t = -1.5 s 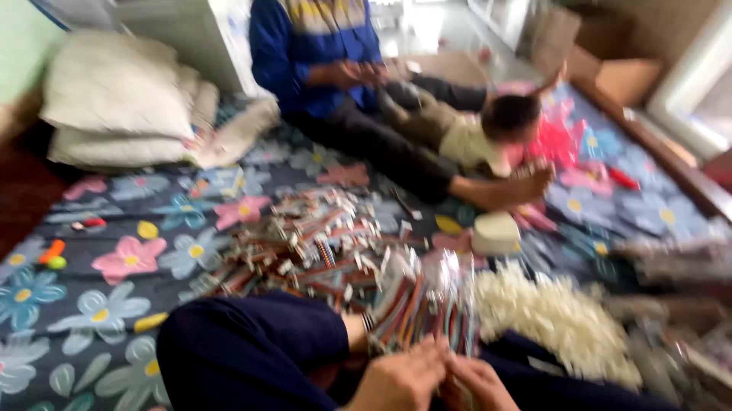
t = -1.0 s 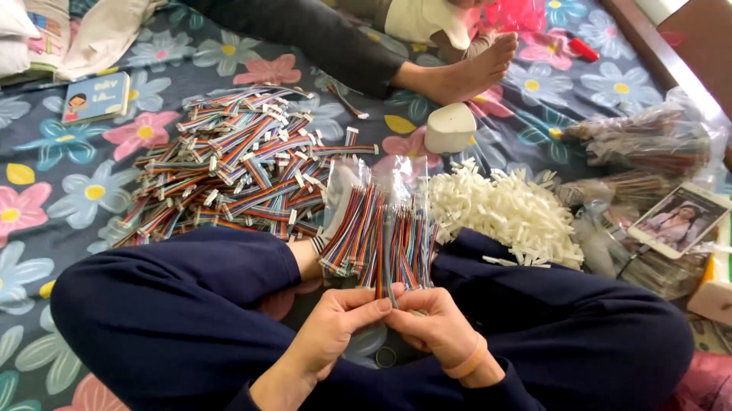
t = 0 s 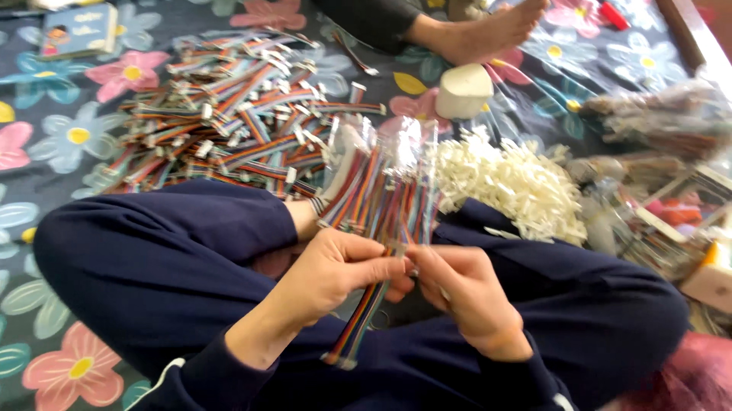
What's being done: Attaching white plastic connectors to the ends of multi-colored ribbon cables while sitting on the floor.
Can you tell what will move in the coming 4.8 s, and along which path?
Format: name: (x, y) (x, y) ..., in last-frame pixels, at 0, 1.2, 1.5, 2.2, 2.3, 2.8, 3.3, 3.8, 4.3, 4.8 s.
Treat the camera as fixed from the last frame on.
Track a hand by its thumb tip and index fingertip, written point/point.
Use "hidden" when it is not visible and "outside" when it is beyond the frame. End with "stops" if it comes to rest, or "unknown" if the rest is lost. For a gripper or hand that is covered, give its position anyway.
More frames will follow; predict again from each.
rainbow ribbon cable: (366, 308) (363, 316) (373, 331) (389, 284) (390, 283) (375, 334) (375, 334) (355, 341) (327, 331) (333, 326)
handful of white plastic connectors: hidden hidden hidden (432, 315) (432, 319) (435, 326) (425, 329) (412, 340) (435, 324) (438, 325)
white plastic connector: hidden hidden hidden hidden hidden hidden (398, 298) (386, 306) (395, 312) (399, 314)
left hand: (398, 269)/(406, 275) (397, 286)/(399, 300) (401, 302)/(407, 315) (387, 297)/(396, 295) (386, 296)/(396, 296) (394, 318)/(402, 333) (400, 331)/(410, 336) (392, 339)/(401, 345) (371, 325)/(370, 337) (377, 324)/(373, 337)
right hand: (422, 252)/(409, 279) (414, 268)/(401, 272) (404, 281)/(390, 293) (438, 266)/(415, 261) (440, 287)/(410, 268) (426, 294)/(410, 282) (415, 293)/(396, 284) (390, 308)/(376, 315) (402, 314)/(384, 308) (406, 316)/(389, 308)

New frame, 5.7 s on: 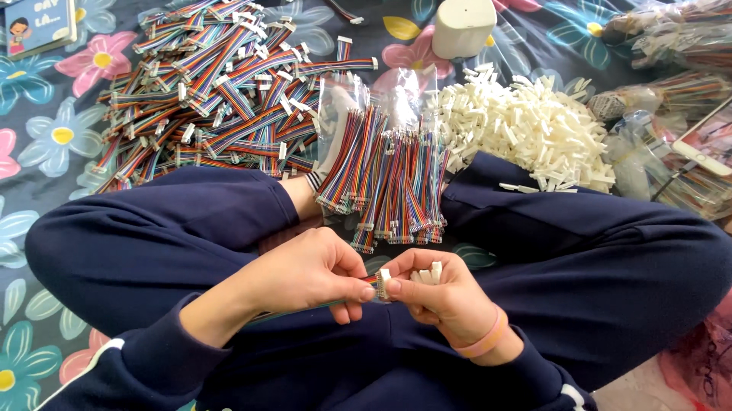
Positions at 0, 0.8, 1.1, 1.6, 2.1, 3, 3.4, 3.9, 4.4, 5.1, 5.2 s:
rainbow ribbon cable: (320, 299) (330, 292) (319, 278) (313, 264) (248, 139) stops
rainbow ribbon cable: hidden hidden hidden hidden (374, 204) (363, 207) (343, 234) (349, 310) (346, 305) (323, 317) (325, 317)
handful of white plastic connectors: (428, 275) (426, 279) (426, 275) (422, 271) (456, 268) (414, 274) (416, 296) (438, 257) (435, 274) (418, 287) (416, 289)
white plastic connector: (384, 282) (385, 278) (386, 268) (376, 260) (279, 104) stops
left hand: (366, 297)/(362, 309) (366, 288)/(359, 310) (364, 283)/(354, 300) (346, 271)/(340, 283) (358, 221)/(344, 221) (377, 246)/(392, 248) (315, 181)/(336, 187) (388, 267)/(390, 287) (384, 259)/(395, 266) (373, 294)/(382, 304) (372, 298)/(380, 306)
right hand: (394, 286)/(388, 279) (387, 287)/(384, 280) (390, 276)/(387, 265) (389, 270)/(382, 258) (460, 223)/(428, 229) (377, 277)/(377, 285) (378, 301)/(366, 305) (396, 240)/(382, 250) (417, 234)/(385, 242) (400, 261)/(371, 227) (396, 261)/(374, 223)

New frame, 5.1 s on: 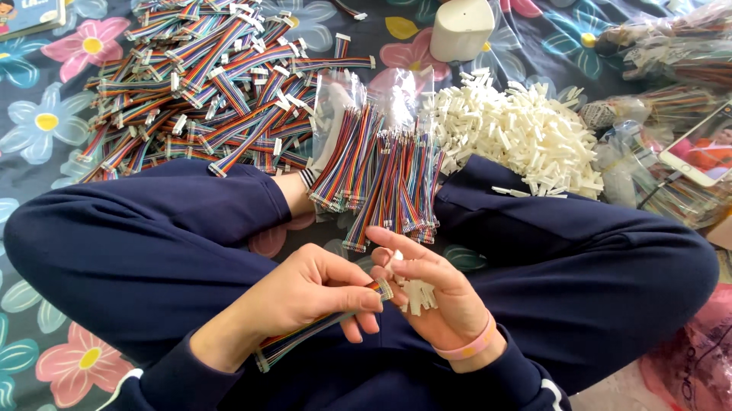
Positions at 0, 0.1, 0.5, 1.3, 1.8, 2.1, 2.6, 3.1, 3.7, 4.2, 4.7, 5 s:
rainbow ribbon cable: (320, 323) (322, 324) (318, 318) (303, 321) (301, 316) (300, 314) (297, 314) (299, 313) (299, 309) (307, 296) stops
white plastic connector: (395, 259) (395, 255) (382, 273) (374, 288) (383, 295) (383, 294) (380, 292) (376, 291) (373, 292) (374, 285) (380, 282) (377, 280)
left hand: (373, 303)/(382, 312) (372, 306)/(379, 315) (368, 301)/(376, 310) (362, 309)/(370, 317) (362, 310)/(359, 322) (361, 309)/(358, 321) (361, 308)/(356, 319) (360, 307)/(354, 317) (352, 301)/(356, 314) (350, 301)/(341, 324) (364, 295)/(355, 312) (363, 297)/(350, 302)
right hand: (400, 269)/(372, 232) (396, 269)/(375, 228) (389, 267)/(372, 261) (382, 300)/(370, 296) (397, 300)/(384, 293) (394, 298)/(384, 290) (394, 295)/(381, 286) (387, 294)/(377, 284) (377, 301)/(369, 297) (380, 296)/(373, 288) (386, 290)/(379, 281) (383, 286)/(379, 278)

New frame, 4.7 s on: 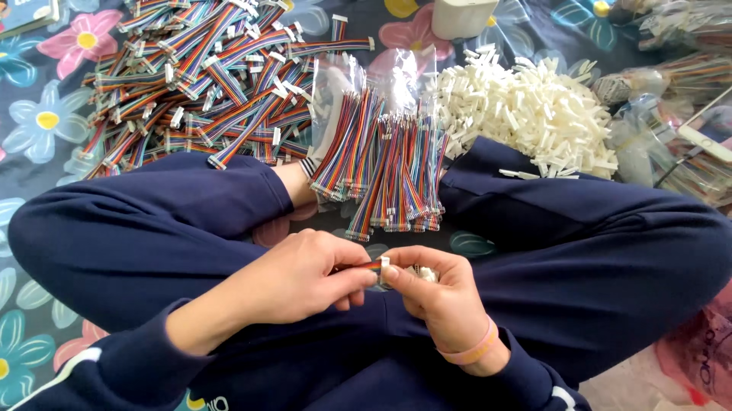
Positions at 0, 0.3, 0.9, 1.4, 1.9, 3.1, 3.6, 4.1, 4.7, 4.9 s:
rainbow ribbon cable: (315, 281) (313, 284) (314, 280) (284, 227) hidden hidden hidden hidden hidden hidden
rainbow ribbon cable: hidden hidden hidden hidden (371, 200) (377, 211) (360, 215) (359, 297) (351, 298) (347, 293)
handful of white plastic connectors: (424, 274) (424, 273) (425, 276) (431, 271) hidden hidden (410, 287) (423, 272) (445, 247) (449, 241)
white plastic connector: (384, 268) (381, 266) (387, 264) (358, 223) hidden hidden hidden hidden hidden hidden
left hand: (367, 281)/(359, 299) (367, 284)/(354, 290) (370, 278)/(358, 281) (339, 234)/(330, 238) (358, 229)/(351, 241) (384, 258)/(403, 249) (367, 218)/(384, 232) (395, 259)/(399, 277) (394, 266)/(407, 271) (395, 256)/(409, 255)
right hand: (391, 277)/(384, 267) (388, 273)/(383, 265) (392, 270)/(383, 262) (403, 263)/(393, 250) (405, 249)/(390, 246) (386, 269)/(381, 276) (379, 288)/(371, 295) (410, 226)/(377, 232) (404, 235)/(387, 247) (417, 224)/(402, 239)

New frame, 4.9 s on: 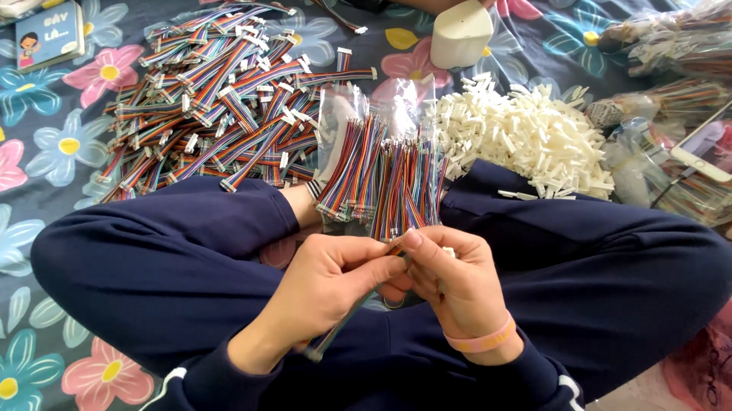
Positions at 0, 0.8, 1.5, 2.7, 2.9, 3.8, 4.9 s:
rainbow ribbon cable: (355, 303) (352, 261) (333, 297) (311, 310) (310, 301) (320, 294) (326, 281)
handful of white plastic connectors: (447, 253) (445, 261) (415, 291) (422, 290) (429, 291) (426, 279) (416, 280)
left hand: (397, 268)/(410, 267) (386, 263)/(394, 260) (370, 284)/(385, 289) (361, 314)/(365, 325) (361, 304)/(363, 318) (368, 301)/(365, 313) (362, 296)/(355, 317)
right hand: (417, 239)/(404, 252) (415, 247)/(408, 255) (405, 250)/(389, 250) (388, 292)/(379, 288) (395, 292)/(385, 285) (391, 294)/(385, 287) (382, 290)/(375, 283)

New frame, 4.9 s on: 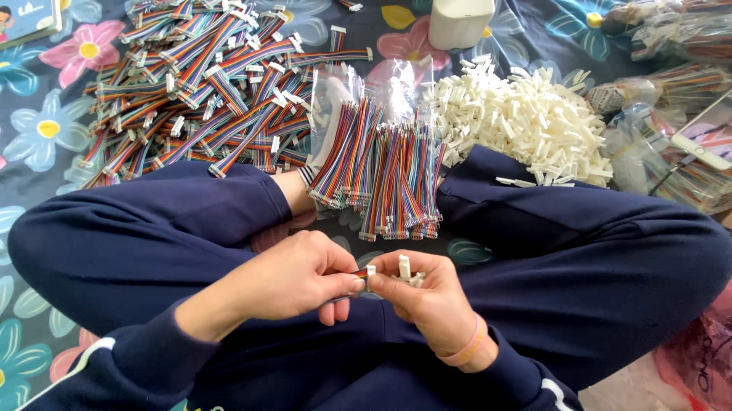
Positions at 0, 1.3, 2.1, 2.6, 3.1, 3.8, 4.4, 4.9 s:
rainbow ribbon cable: (315, 285) (215, 132) stops
rainbow ribbon cable: hidden (370, 187) (371, 217) (343, 234) (334, 252) (326, 283) (343, 304) (374, 255)
handful of white plastic connectors: (411, 273) (429, 273) (411, 279) (405, 286) (402, 295) (414, 274) (428, 251) (437, 243)
white plastic connector: (371, 275) (223, 73) (223, 73) (223, 73) (223, 73) (223, 73) (223, 73) hidden
left hand: (355, 290)/(347, 312) (374, 250)/(342, 228) (365, 267)/(388, 264) (347, 237)/(362, 232) (298, 195)/(317, 191) (336, 235)/(353, 234) (373, 272)/(384, 275) (379, 260)/(390, 255)
right hand: (376, 284)/(369, 276) (419, 243)/(404, 226) (371, 287)/(368, 292) (367, 294)/(376, 306) (364, 307)/(373, 317) (371, 271)/(358, 281) (383, 244)/(367, 253) (390, 234)/(380, 234)

